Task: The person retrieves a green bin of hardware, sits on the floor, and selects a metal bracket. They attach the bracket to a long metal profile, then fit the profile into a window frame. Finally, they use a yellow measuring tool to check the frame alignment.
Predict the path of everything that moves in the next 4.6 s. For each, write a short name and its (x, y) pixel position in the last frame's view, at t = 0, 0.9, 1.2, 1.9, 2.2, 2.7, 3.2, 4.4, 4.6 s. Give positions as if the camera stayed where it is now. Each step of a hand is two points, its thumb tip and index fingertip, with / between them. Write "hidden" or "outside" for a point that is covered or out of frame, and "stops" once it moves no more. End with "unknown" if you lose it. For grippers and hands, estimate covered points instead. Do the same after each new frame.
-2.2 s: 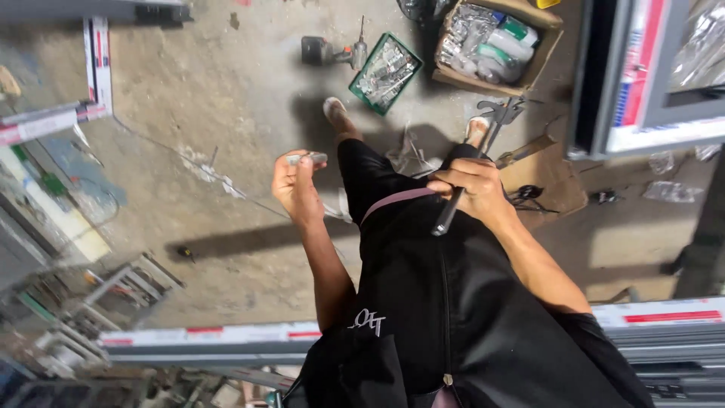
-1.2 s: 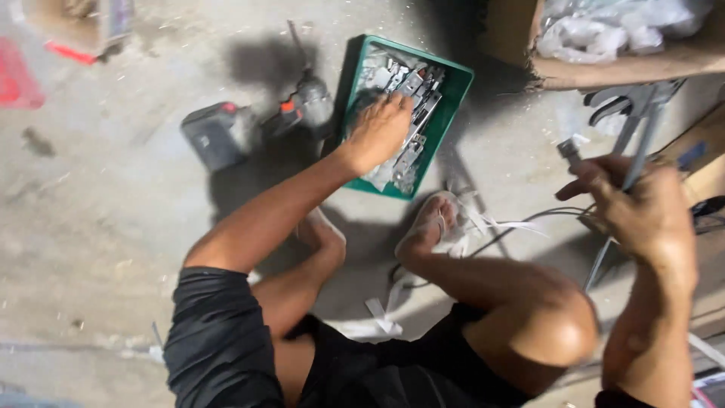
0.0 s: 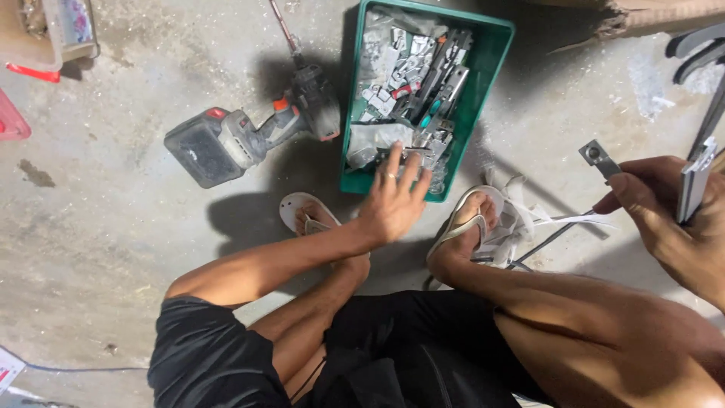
long gray metal strip: (693, 187) (642, 184) (622, 193) (559, 204) (561, 200) (599, 181) (596, 172) (623, 201) (622, 204)
flat metal connector with hole: (600, 160) (570, 161) (556, 161) (527, 175) (531, 172) (539, 171) (535, 170) (536, 187) (538, 187)
left hand: (424, 190)/(429, 167) (407, 127)/(381, 105) (396, 122)/(396, 100) (375, 109)/(363, 98) (387, 98)/(381, 104) (244, 47)/(229, 44) (391, 93)/(384, 99) (512, 171)/(509, 161) (517, 175)/(513, 167)
right hand: (617, 177)/(607, 181) (586, 184)/(581, 189) (576, 178)/(573, 201) (578, 221)/(549, 183) (581, 212)/(552, 184) (561, 190)/(557, 209) (554, 183)/(548, 201) (535, 197)/(522, 178) (534, 198)/(522, 177)

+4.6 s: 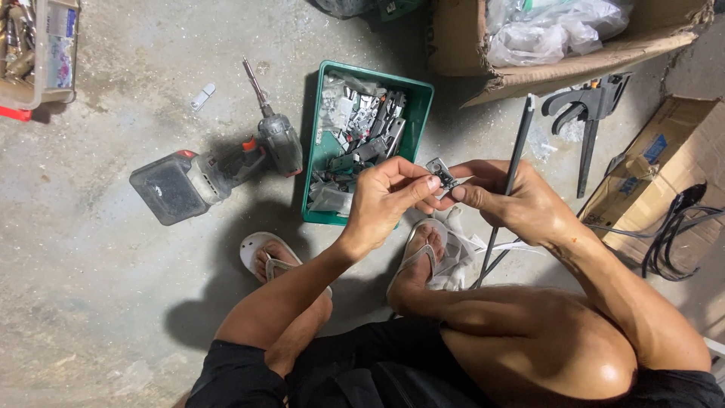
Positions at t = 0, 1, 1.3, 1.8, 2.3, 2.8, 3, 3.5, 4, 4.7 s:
long gray metal strip: (507, 189) (502, 198) (505, 197) (516, 197) (516, 216) (528, 215) (565, 197) (647, 197) hidden hidden
flat metal connector with hole: (451, 185) (447, 189) (449, 188) (417, 165) (420, 163) (387, 141) (391, 97) outside hidden hidden
small metal lock bracket: (437, 171) (431, 181) (438, 180) (399, 150) (405, 143) (392, 128) (394, 83) hidden hidden hidden
left hand: (437, 180)/(434, 178) (440, 194)/(439, 175) (439, 186)/(446, 181) (412, 155)/(415, 141) (409, 159)/(423, 122) (379, 139)/(406, 109) (376, 91)/(415, 81) unknown
right hand: (449, 192)/(440, 179) (444, 195)/(437, 180) (452, 191)/(446, 189) (467, 190)/(457, 159) (471, 197)/(464, 187) (480, 190)/(462, 175) (510, 162)/(492, 134) (488, 167)/(514, 212) unknown

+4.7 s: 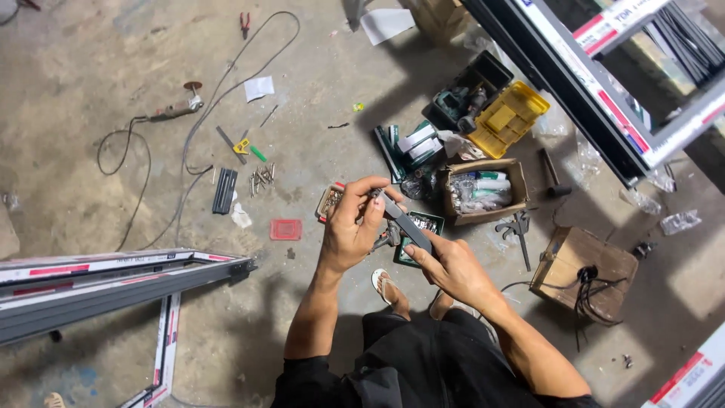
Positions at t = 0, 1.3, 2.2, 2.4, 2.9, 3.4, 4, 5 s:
long gray metal strip: (436, 255) (580, 249) (549, 245) (549, 245) (549, 242) (551, 241) (548, 237) (559, 227)
flat metal connector with hole: (378, 195) (637, 208) (602, 186) (602, 187) (602, 187) (603, 186) (594, 184) (592, 186)
left hand: (379, 201)/(389, 183) (548, 272)/(553, 263) (543, 251)/(545, 242) (541, 251)/(543, 242) (539, 249)/(543, 240) (539, 248)/(544, 239) (540, 244)/(544, 236) (559, 233)/(561, 224)
right hand: (407, 249)/(418, 265) (630, 213)/(619, 210) (600, 192)/(590, 190) (600, 193)/(590, 189) (599, 192)/(590, 190) (600, 193)/(591, 189) (591, 190)/(583, 187) (608, 180)/(597, 172)

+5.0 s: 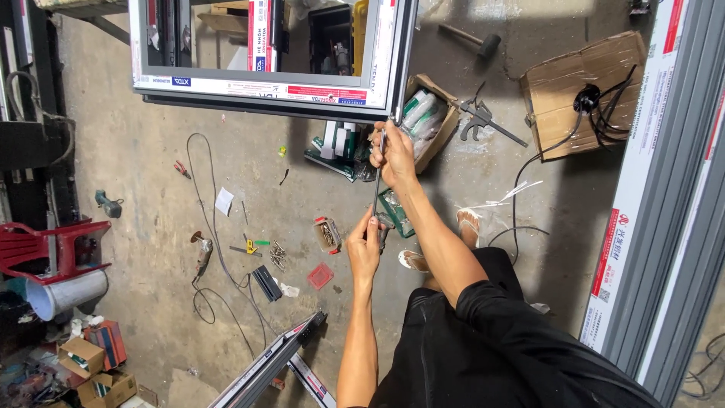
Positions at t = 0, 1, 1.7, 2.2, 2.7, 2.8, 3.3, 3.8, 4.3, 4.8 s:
long gray metal strip: (375, 210) (381, 207) (382, 165) (396, 157) (395, 156) (395, 154) (398, 157) (400, 145) stops
flat metal connector with hole: (383, 138) (388, 126) (392, 119) (394, 121) (395, 119) (396, 119) (397, 119) (398, 115) stops
left hand: (372, 221)/(374, 207) (378, 220)/(379, 206) (390, 146)/(391, 126) (395, 141)/(394, 129) (396, 136)/(396, 129) (396, 134)/(396, 128) (398, 134)/(397, 131) (402, 120)/(400, 129) (402, 121)/(399, 134) (396, 128)/(395, 121)
right hand: (389, 121)/(377, 122) (388, 125)/(377, 126) (397, 116)/(402, 120) (398, 116)/(396, 113) (398, 116)/(397, 114) (398, 115)/(397, 114) (400, 114)/(400, 112) (401, 103)/(400, 100) (407, 105)/(403, 103) (405, 134)/(398, 112)

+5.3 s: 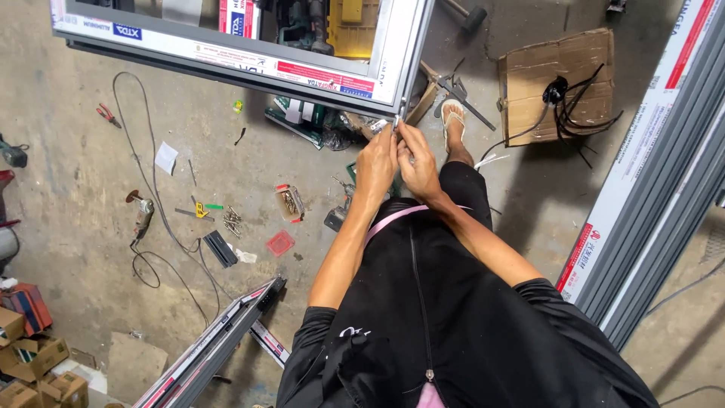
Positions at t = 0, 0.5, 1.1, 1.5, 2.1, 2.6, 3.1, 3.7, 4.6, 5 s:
long gray metal strip: (394, 153) (399, 152) (384, 171) (390, 143) (393, 121) (404, 81) (409, 63) outside outside outside
left hand: (394, 137)/(393, 125) (401, 124)/(399, 120) (378, 209)/(377, 190) (390, 168)/(381, 152) (381, 181)/(380, 174) (378, 185)/(377, 184) (339, 178)/(348, 164) (405, 147)/(389, 132) (467, 11)/(431, 5) (459, 13)/outside
right hand: (404, 148)/(399, 120) (406, 135)/(403, 106) (415, 119)/(406, 79) (405, 111)/(409, 73) (416, 47)/(421, 18) outside outside outside outside outside

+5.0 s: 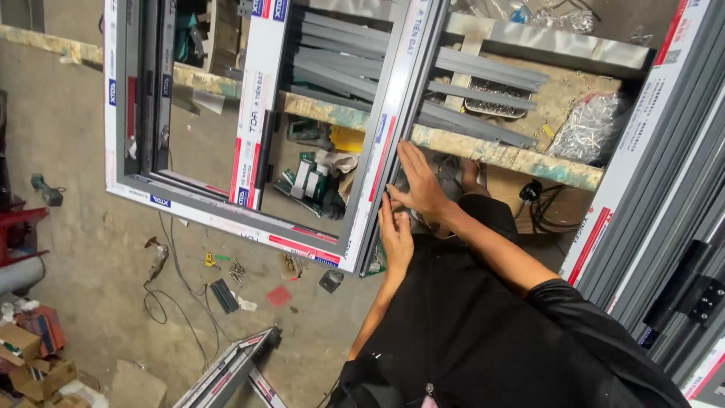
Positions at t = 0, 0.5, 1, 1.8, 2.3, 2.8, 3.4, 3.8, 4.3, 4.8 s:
long gray metal strip: (398, 159) (396, 140) (398, 113) (405, 103) (401, 106) (412, 77) (428, 24) (424, 31) (403, 79) (400, 111)
gray aluminum window sash with label tape: (312, 119) (306, 100) (297, 53) (297, 38) (294, 37) (301, 9) outside outside outside (318, 36)
left hand: (400, 214)/(381, 195) (387, 175)/(356, 145) (396, 122)/(361, 99) (404, 109)/(362, 77) (404, 101)/(363, 71) (405, 104)/(366, 72) (402, 124)/(365, 96) (403, 121)/(363, 90) (401, 113)/(365, 82) (398, 132)/(356, 100)
right hand: (387, 181)/(397, 144) (381, 188)/(383, 168) (380, 170)/(384, 151) (383, 160)/(389, 143) (384, 164)/(386, 146) outside outside outside outside (433, 63)/(429, 57)

